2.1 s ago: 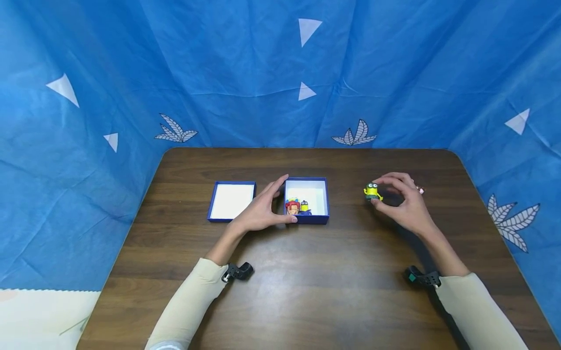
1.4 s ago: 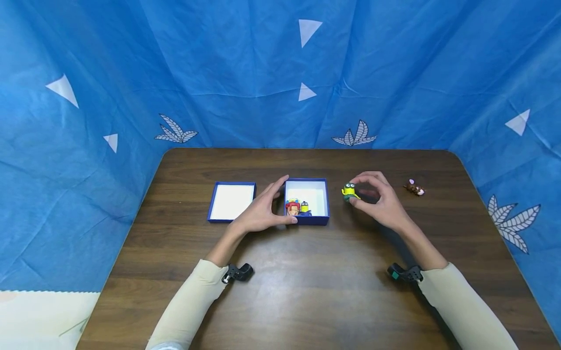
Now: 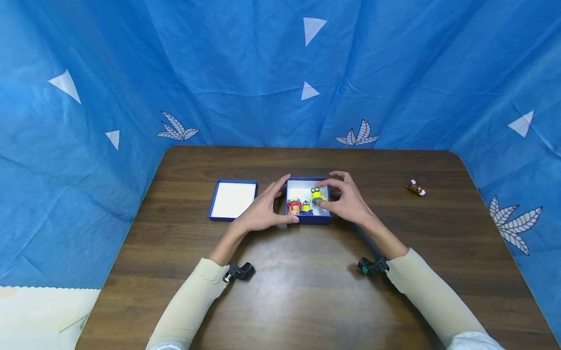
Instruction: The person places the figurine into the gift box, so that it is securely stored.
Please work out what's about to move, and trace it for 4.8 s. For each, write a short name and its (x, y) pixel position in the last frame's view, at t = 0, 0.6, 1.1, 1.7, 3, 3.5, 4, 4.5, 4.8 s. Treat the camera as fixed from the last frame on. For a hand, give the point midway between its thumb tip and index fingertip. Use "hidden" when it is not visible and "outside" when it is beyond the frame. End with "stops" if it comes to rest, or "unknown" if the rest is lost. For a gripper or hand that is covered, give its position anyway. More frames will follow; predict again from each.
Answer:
yellow two-eyed minion figurine: (316, 196) (315, 201) (316, 202) (317, 206) stops
right hand: (317, 195) (315, 199) (317, 201) (319, 207) (340, 195) (368, 196) (390, 194) (418, 186) (427, 186)

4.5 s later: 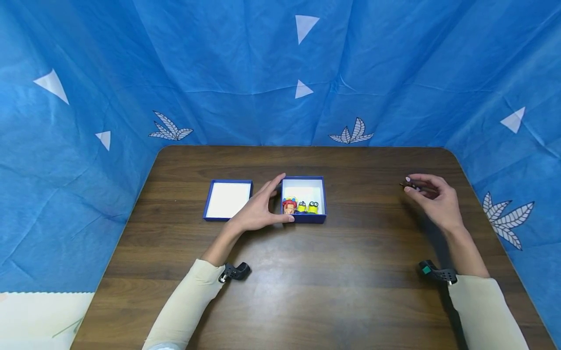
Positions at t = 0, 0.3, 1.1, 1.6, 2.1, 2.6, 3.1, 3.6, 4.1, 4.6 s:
brown monkey figurine: (411, 185) (411, 185) (412, 184) (414, 184) (405, 179) (403, 176) (402, 177) (399, 177) stops
right hand: (412, 184) (421, 184) (416, 186) (417, 186) (408, 181) (404, 178) (403, 178) stops

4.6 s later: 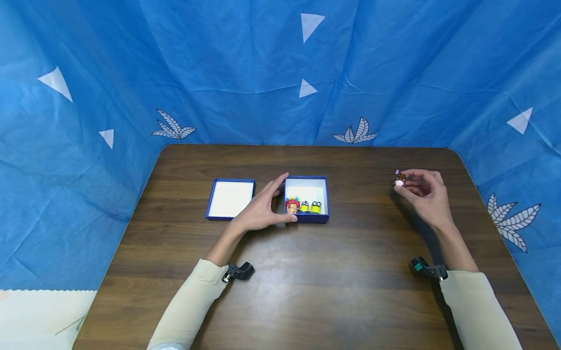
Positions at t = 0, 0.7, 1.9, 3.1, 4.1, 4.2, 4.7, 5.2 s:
brown monkey figurine: (401, 179) (387, 181) (365, 181) (336, 176) (313, 187) (312, 187) (309, 192) (310, 193)
right hand: (405, 182) (390, 183) (367, 183) (338, 177) (313, 187) (311, 187) (307, 192) (308, 193)

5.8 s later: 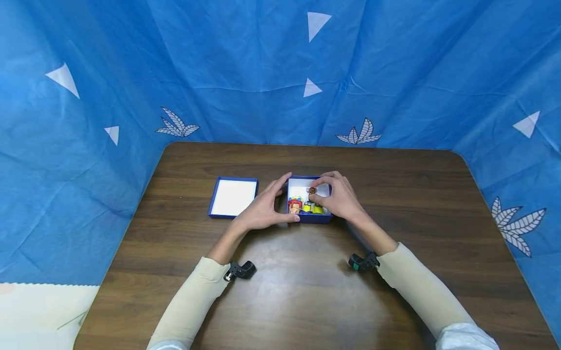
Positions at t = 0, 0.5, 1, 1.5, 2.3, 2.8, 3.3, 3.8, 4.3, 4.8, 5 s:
blue box lid with white interior: (234, 197) (234, 197) (234, 197) (234, 197) (233, 199) (233, 199) (233, 197) (232, 192) (244, 187) (266, 181) (278, 181)
left hand: (294, 195) (294, 194) (276, 193) (235, 194) (218, 202) (220, 201) (219, 199) (217, 195) (230, 189) (252, 184) (262, 184)
right hand: (311, 193) (316, 188) (292, 185) (270, 192) (253, 200) (250, 203) (249, 199) (250, 193) (266, 188) (290, 184) (303, 184)

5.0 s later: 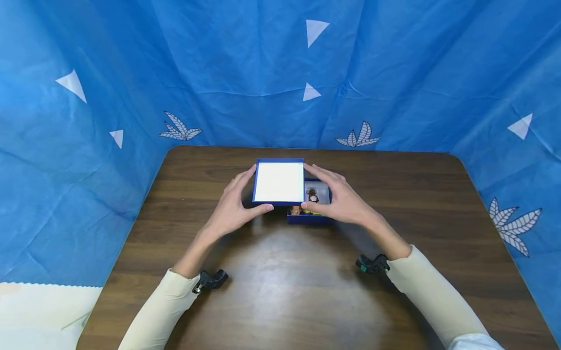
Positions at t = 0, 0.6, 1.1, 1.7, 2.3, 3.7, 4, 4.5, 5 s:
blue box lid with white interior: (279, 182) (305, 182) (312, 183) (318, 182) (319, 180) (315, 181) (314, 183) stops
left hand: (263, 185) (286, 186) (289, 188) (291, 183) (288, 180) (287, 176) (286, 177) (290, 185) (291, 189)
right hand: (303, 185) (330, 186) (339, 188) (340, 185) (339, 182) (343, 175) (337, 184) (333, 188) (332, 190)

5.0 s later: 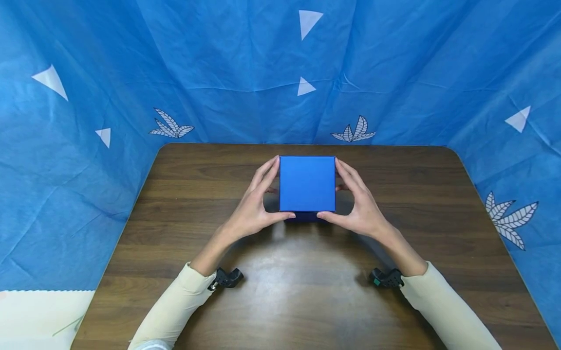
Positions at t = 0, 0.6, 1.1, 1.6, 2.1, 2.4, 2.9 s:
right hand: (328, 188) (329, 187) (328, 186) (324, 189) (323, 192) (322, 193) (322, 197)

